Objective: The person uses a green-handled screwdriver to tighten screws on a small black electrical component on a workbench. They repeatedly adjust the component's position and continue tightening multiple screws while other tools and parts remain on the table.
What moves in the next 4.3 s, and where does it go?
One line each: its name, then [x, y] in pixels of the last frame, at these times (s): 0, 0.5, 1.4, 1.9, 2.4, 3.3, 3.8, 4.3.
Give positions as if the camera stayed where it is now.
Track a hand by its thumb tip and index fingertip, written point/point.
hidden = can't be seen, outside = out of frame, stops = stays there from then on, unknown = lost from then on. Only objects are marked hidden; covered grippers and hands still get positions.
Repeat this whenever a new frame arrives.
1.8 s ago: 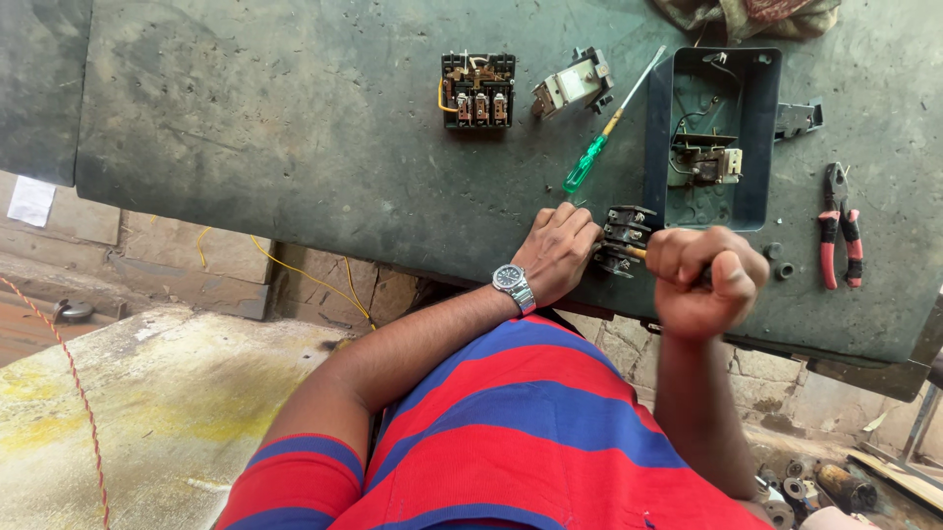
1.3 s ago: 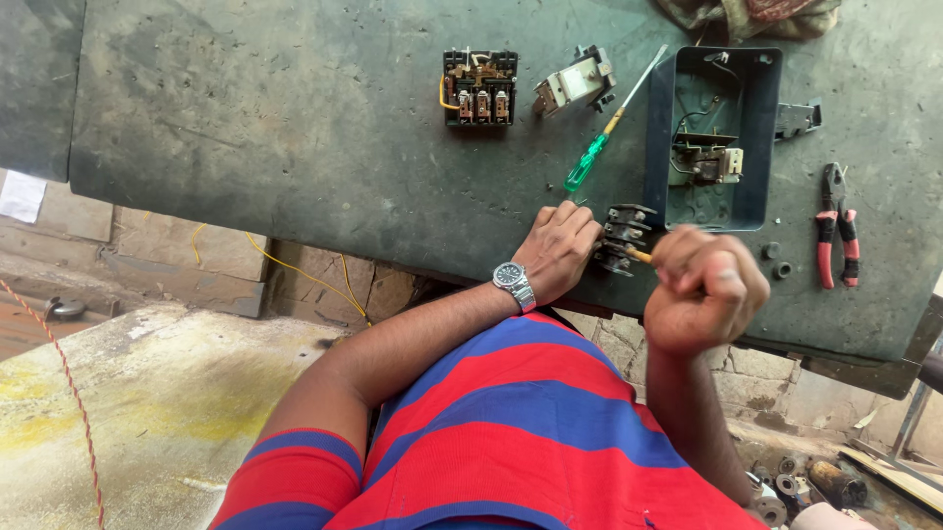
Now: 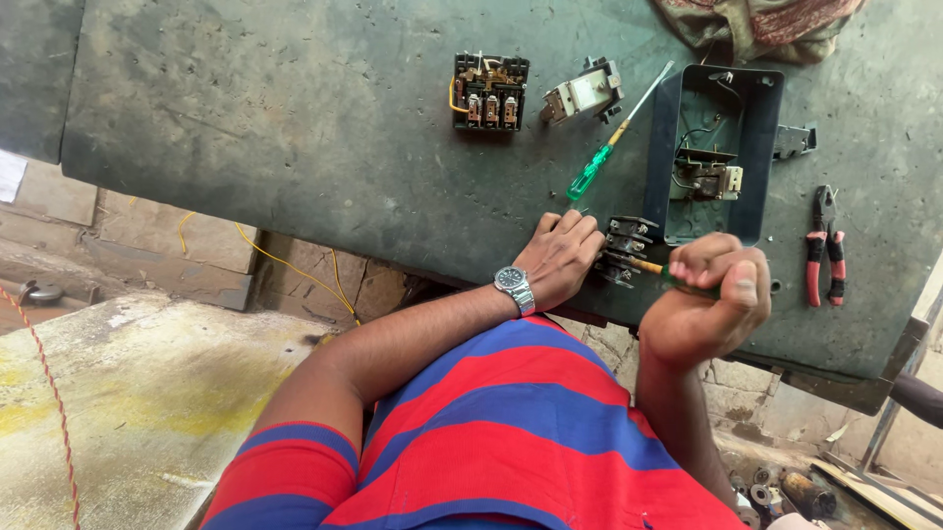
green-handled screwdriver with yellow-sleeved shaft: [666, 272] [675, 270] [669, 270] [679, 270] [676, 270] [652, 245] [659, 278] [634, 262]
small black terminal block with screws: [625, 250] [628, 249] [622, 245] [623, 245] [617, 247] [607, 247] [604, 258] [598, 248]
left hand: [591, 251]/[593, 251] [593, 253]/[595, 250] [588, 248]/[592, 245] [588, 249]/[592, 246] [584, 251]/[587, 247] [578, 253]/[579, 246] [573, 268]/[571, 264] [573, 262]/[581, 248]
right hand: [748, 270]/[707, 287] [754, 267]/[719, 281] [699, 286]/[712, 260] [702, 291]/[724, 263] [709, 275]/[727, 252] [680, 244]/[687, 222] [671, 306]/[692, 278] [631, 282]/[648, 252]

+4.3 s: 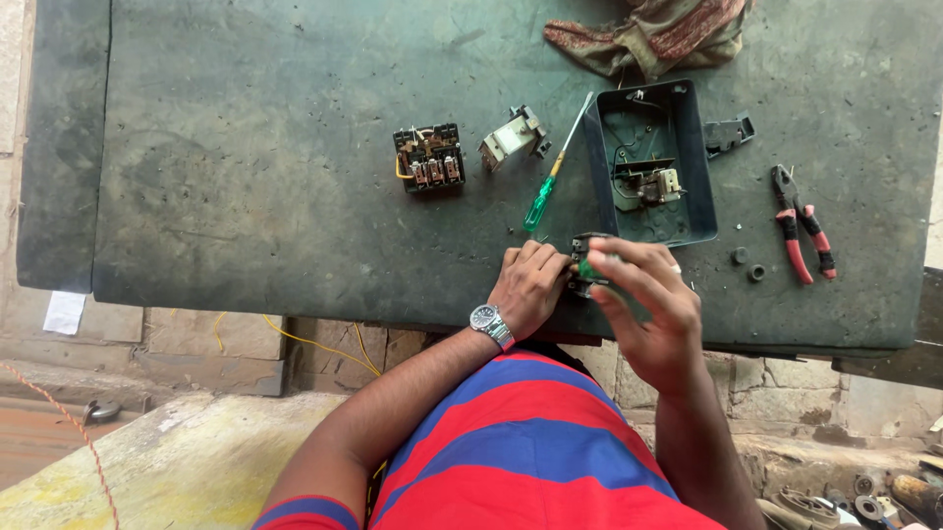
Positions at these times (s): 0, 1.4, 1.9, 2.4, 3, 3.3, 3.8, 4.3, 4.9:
green-handled screwdriver with yellow-sleeved shaft: [588, 269] [737, 300] [726, 299] [721, 296] [693, 298] [699, 290] [706, 287] [708, 287] [676, 294]
left hand: [564, 279]/[568, 264] [588, 300]/[587, 281] [605, 305]/[614, 245] [590, 299]/[606, 281] [592, 298]/[607, 233] [601, 299]/[613, 237] [601, 300]/[617, 237] [600, 300]/[616, 238] [607, 298]/[609, 221]
right hand: [592, 288]/[596, 257] [774, 313]/[820, 300] [755, 308]/[816, 299] [745, 301]/[798, 292] [734, 312]/[759, 294] [716, 300]/[779, 273] [730, 294]/[791, 270] [732, 297]/[778, 264] [795, 301]/[746, 317]

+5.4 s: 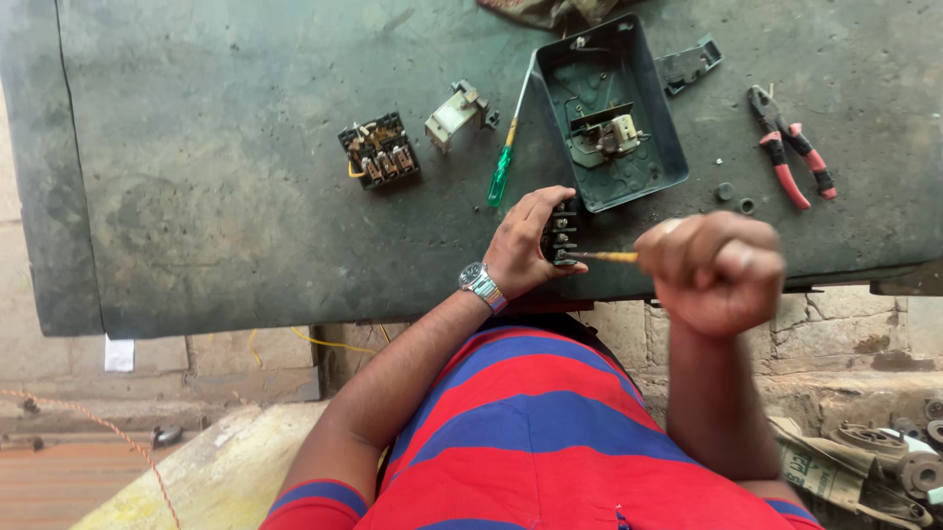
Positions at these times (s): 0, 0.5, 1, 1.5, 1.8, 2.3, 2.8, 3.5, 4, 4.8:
green-handled screwdriver with yellow-sleeved shaft: [628, 258] [636, 262] [635, 262] [641, 257] [660, 268] [671, 260] [663, 264] [670, 254] [673, 251] [662, 243]
right hand: [743, 242]/[718, 263] [762, 233]/[713, 282] [781, 233]/[729, 264] [768, 230]/[719, 247] [798, 239]/[721, 268] [751, 268]/[745, 196] [714, 277]/[726, 244] [752, 269]/[764, 230] [751, 260]/[772, 220] [714, 249]/[737, 220]

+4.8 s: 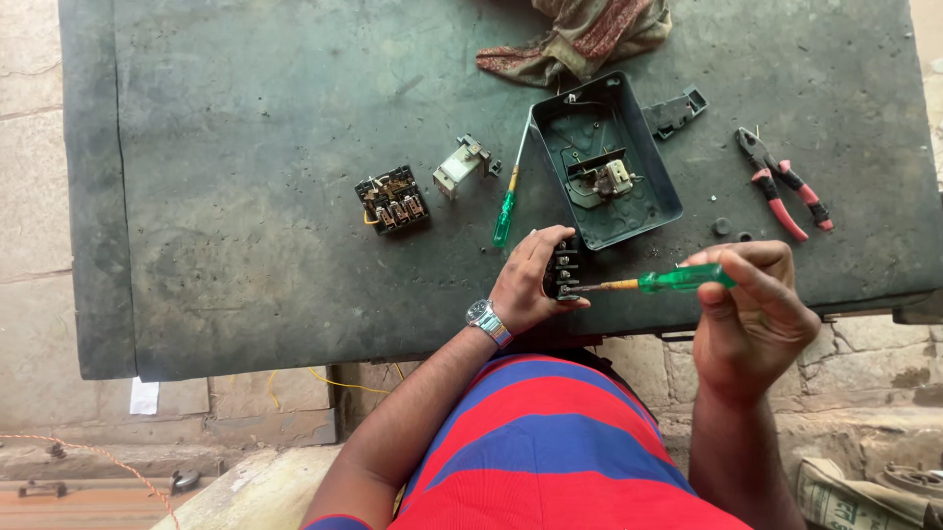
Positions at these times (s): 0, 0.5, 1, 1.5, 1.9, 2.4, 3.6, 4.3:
green-handled screwdriver with yellow-sleeved shaft: [654, 281] [658, 280] [655, 283] [665, 280] [659, 249] [666, 237] [647, 239] [629, 237]
small black terminal block with screws: [564, 269] [562, 269] [563, 270] [564, 268] [543, 239] [543, 234] [533, 235] [530, 236]
left hand: [586, 303]/[569, 230] [588, 302]/[570, 229] [588, 303]/[570, 231] [586, 302]/[571, 229] [570, 271]/[548, 196] [561, 265]/[547, 190] [556, 266]/[537, 193] [553, 266]/[533, 195]
right hand: [704, 286]/[722, 257] [714, 286]/[735, 258] [685, 298]/[727, 257] [707, 285]/[772, 236] [691, 253]/[771, 200] [698, 237]/[749, 201] [666, 236]/[667, 199] [594, 242]/[615, 208]

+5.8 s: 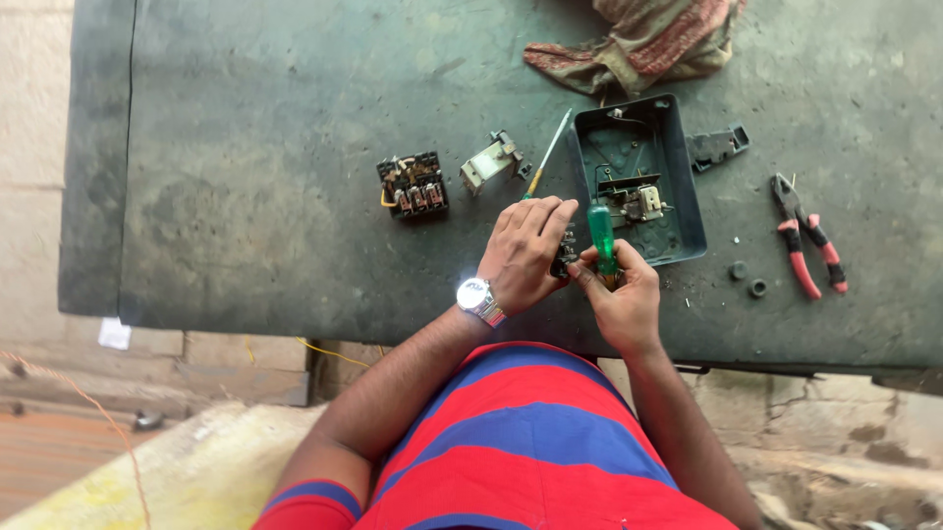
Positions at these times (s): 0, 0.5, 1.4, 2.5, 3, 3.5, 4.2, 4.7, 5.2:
green-handled screwdriver with yellow-sleeved shaft: [603, 241] [608, 243] [711, 260] [602, 285] [665, 305] [658, 303] [595, 316] [601, 312] [593, 315]
small black terminal block with screws: [564, 253] [559, 258] [541, 256] [479, 303] [484, 308] [492, 313] stops
left hand: [576, 269]/[571, 200] [557, 272]/[557, 201] [564, 297]/[550, 213] [508, 338]/[479, 265] [512, 339]/[487, 269] [522, 350]/[501, 271] [515, 350]/[506, 301] [517, 348]/[507, 297] [518, 347]/[502, 289]
right hand: [572, 268]/[582, 263] [569, 269]/[583, 263] [687, 253]/[689, 236] [600, 285]/[604, 276] [654, 306]/[664, 295] [650, 300]/[695, 281] [593, 310]/[668, 285] stops

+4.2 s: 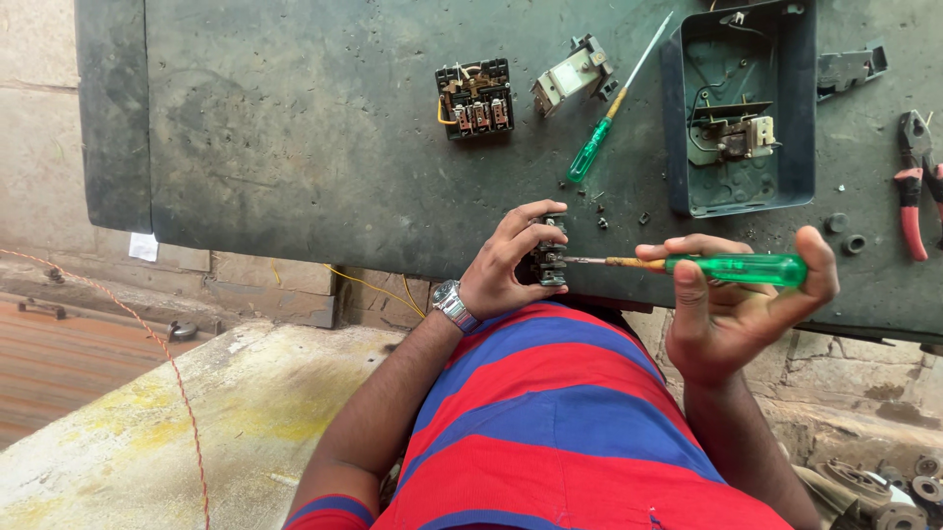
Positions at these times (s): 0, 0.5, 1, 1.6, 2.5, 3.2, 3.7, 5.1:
green-handled screwdriver with yellow-sleeved shaft: [684, 266] [687, 262] [679, 264] [681, 263] [662, 169] [665, 180] [668, 179] [688, 207]
small black terminal block with screws: [548, 250] [549, 251] [549, 255] [548, 253] [534, 200] [539, 196] [540, 196] [533, 191]
left hand: [562, 294]/[562, 240] [564, 292]/[562, 236] [566, 291]/[559, 226] [563, 292]/[557, 223] [560, 236]/[542, 155] [559, 235]/[549, 170] [561, 233]/[553, 170] [546, 227]/[556, 177]
right hand: [683, 260]/[787, 237] [684, 255]/[779, 234] [686, 257]/[781, 239] [685, 255]/[779, 238] [625, 175]/[654, 137] [631, 191]/[656, 150] [644, 193]/[693, 131] [660, 211]/[715, 159]

